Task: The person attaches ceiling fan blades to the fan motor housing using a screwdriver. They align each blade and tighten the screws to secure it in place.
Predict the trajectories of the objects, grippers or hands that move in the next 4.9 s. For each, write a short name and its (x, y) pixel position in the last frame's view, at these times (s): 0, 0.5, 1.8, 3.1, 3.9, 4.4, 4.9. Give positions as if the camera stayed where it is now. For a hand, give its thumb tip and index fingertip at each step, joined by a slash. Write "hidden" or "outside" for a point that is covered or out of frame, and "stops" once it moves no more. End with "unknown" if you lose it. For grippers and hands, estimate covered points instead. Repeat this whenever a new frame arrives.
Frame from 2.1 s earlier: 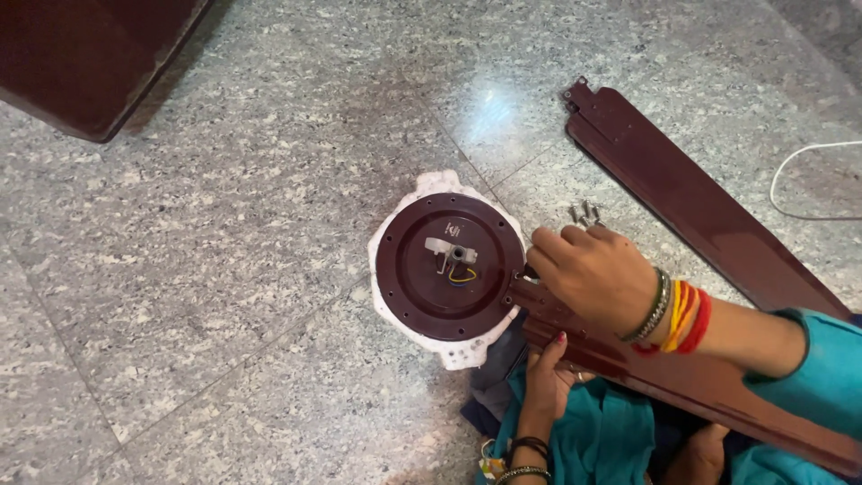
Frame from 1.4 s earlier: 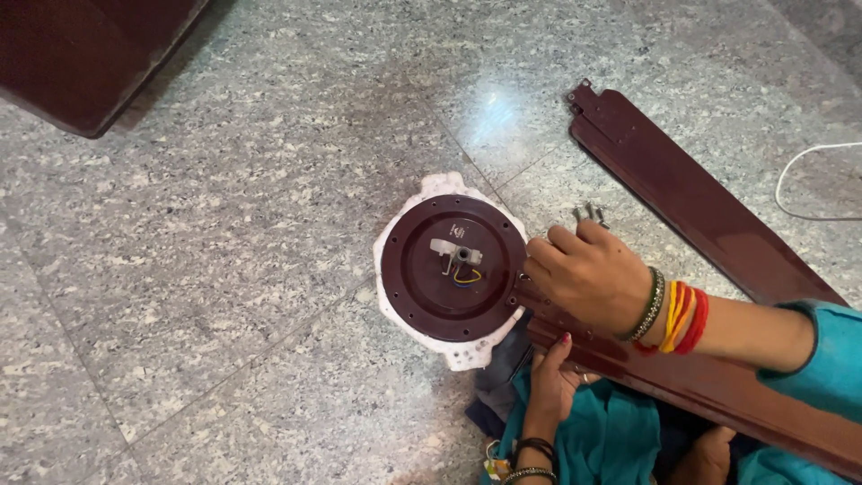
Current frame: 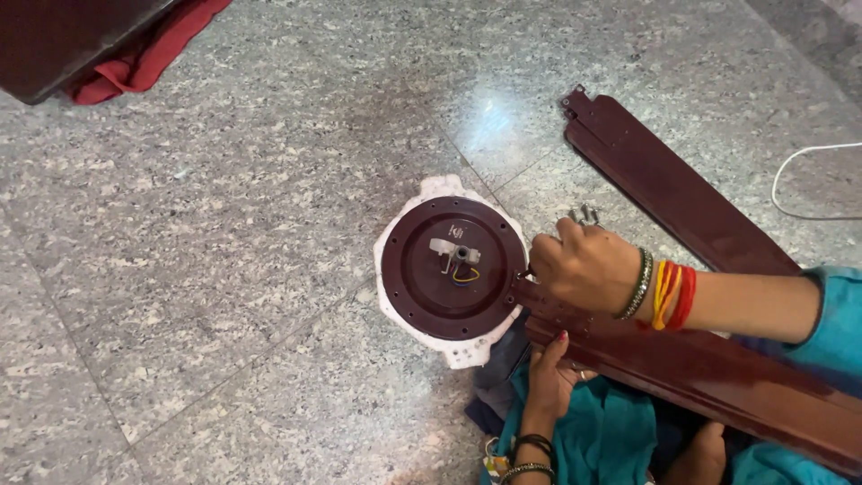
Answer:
right hand: (553, 268)/(555, 256) (546, 286)/(551, 270) (537, 289)/(542, 276) (557, 289)/(566, 274) (549, 280)/(544, 260) (556, 287)/(567, 269) (540, 288)/(545, 269)

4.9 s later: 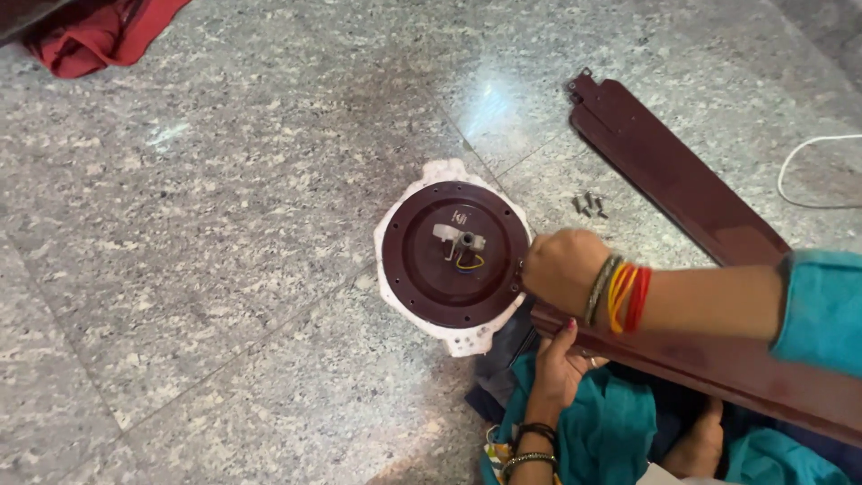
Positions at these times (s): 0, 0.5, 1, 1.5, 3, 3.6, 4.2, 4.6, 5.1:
black-handled screwdriver: hidden hidden hidden hidden (571, 252) (552, 256) hidden hidden hidden
right hand: (549, 278)/(555, 258) (560, 288)/(557, 268) (541, 270)/(547, 270) (531, 271)/(535, 268) (587, 260)/(568, 243) (574, 259)/(560, 248) (555, 282)/(562, 268) (551, 276)/(553, 263) (549, 265)/(555, 258)

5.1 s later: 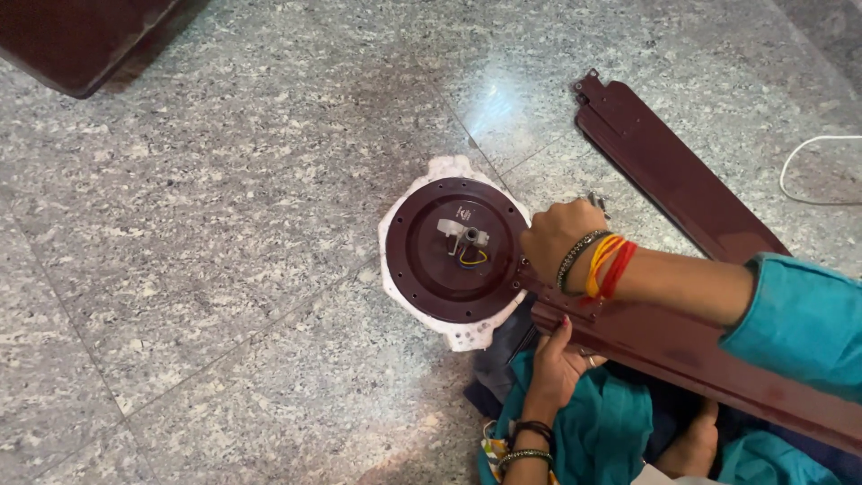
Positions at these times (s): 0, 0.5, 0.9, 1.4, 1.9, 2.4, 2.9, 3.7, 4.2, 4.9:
black-handled screwdriver: hidden (596, 204) (631, 186) (608, 205) (604, 209) (621, 205) (619, 212) (525, 278) (520, 274) (513, 275)
maroon fan blade: (695, 352) (690, 347) (684, 339) (681, 338) (682, 338) (683, 339) (681, 337) (676, 351) stops
small metal screw: hidden hidden (605, 218) hidden hidden hidden hidden (517, 284) hidden hidden
left hand: (564, 319)/(587, 308) (565, 321)/(587, 311) (575, 331)/(585, 314) (572, 332)/(590, 323) (566, 327)/(587, 319) (564, 329)/(585, 319) (564, 327)/(586, 317) (554, 323)/(582, 315) (555, 326)/(582, 329) (555, 322)/(582, 322)
right hand: (545, 262)/(552, 255) (595, 203)/(603, 224) (615, 213)/(629, 212) (600, 218)/(614, 207) (597, 223)/(606, 209) (613, 216)/(619, 201) (613, 222)/(617, 207) (537, 292)/(527, 274) (523, 289)/(522, 273) (516, 290)/(516, 266)

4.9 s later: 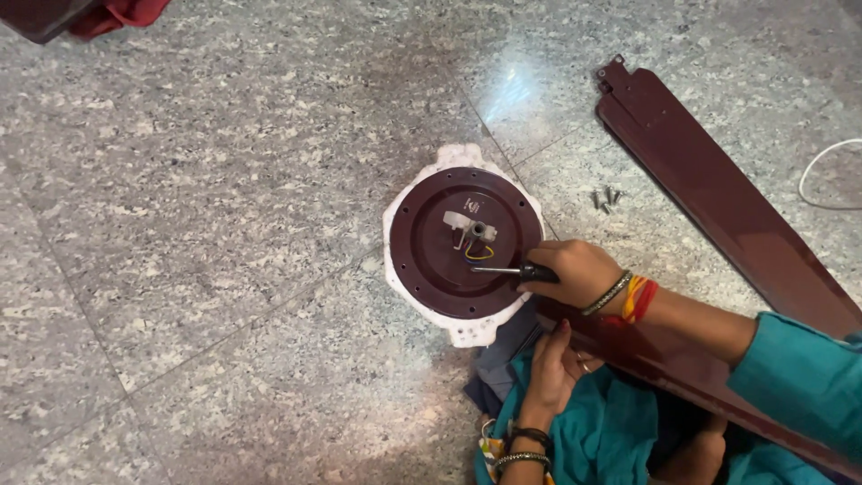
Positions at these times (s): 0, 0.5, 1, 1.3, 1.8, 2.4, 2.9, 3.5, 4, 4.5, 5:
black-handled screwdriver: (521, 272) (587, 262) (575, 271) (566, 272) (547, 274) (550, 274) (549, 279) (554, 270) (551, 276) (559, 269) (560, 269)
left hand: (563, 321)/(591, 323) (565, 350)/(559, 330) (570, 370)/(557, 335) (570, 366)/(561, 328) (562, 355)/(564, 322) (566, 356)/(568, 322) stops
right hand: (524, 288)/(525, 262) (601, 278)/(584, 250) (606, 282)/(574, 266) (596, 286)/(563, 269) (552, 288)/(552, 258) (575, 286)/(560, 251) (565, 303)/(563, 264) (565, 285)/(576, 252) (558, 289)/(570, 260) (565, 278)/(587, 249) (563, 273)/(584, 246)

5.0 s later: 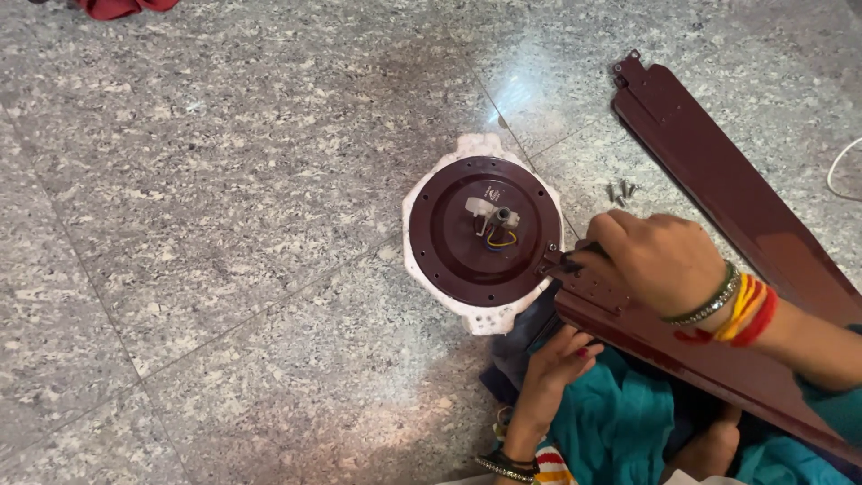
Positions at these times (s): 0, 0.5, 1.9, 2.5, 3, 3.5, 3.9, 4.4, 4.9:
black-handled screwdriver: (576, 259) (576, 264) (574, 265) (558, 265) (575, 269) stops
right hand: (579, 263)/(600, 236) (578, 281)/(594, 252) (572, 278)/(582, 250) (573, 294)/(566, 259) (577, 294)/(581, 257) (585, 276)/(602, 243) (588, 288)/(588, 248) (591, 285)/(594, 246) (594, 298)/(582, 242)

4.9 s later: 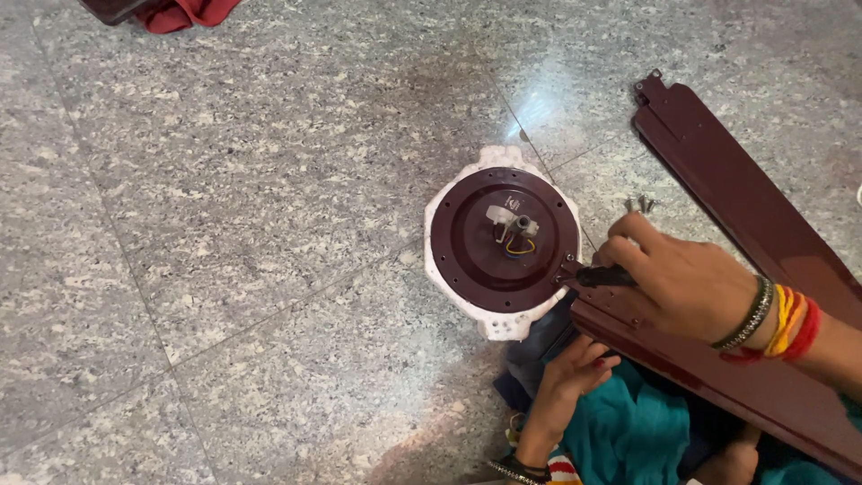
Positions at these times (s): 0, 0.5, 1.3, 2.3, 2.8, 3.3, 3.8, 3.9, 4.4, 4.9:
black-handled screwdriver: (598, 276) (581, 274) (570, 278) hidden hidden hidden hidden hidden (586, 303) (654, 240)
maroon fan blade: (715, 376) (716, 376) (722, 376) (732, 378) (725, 377) (725, 383) (734, 386) (733, 390) (735, 355) (699, 359)
left hand: (604, 357)/(599, 324) (602, 356)/(599, 319) (600, 357)/(600, 322) (610, 365)/(605, 321) (611, 362)/(597, 317) (607, 362)/(605, 322) (611, 365)/(602, 318) (612, 366)/(600, 317) (607, 371)/(596, 331) (570, 362)/(558, 336)
right hand: (613, 308)/(602, 252) (594, 284)/(615, 262) (592, 289)/(606, 275) (604, 311)/(612, 291) (578, 291)/(577, 274) (604, 309)/(598, 289) (593, 317)/(602, 302) (587, 318)/(598, 305) (609, 320)/(621, 308) (646, 250)/(654, 251)

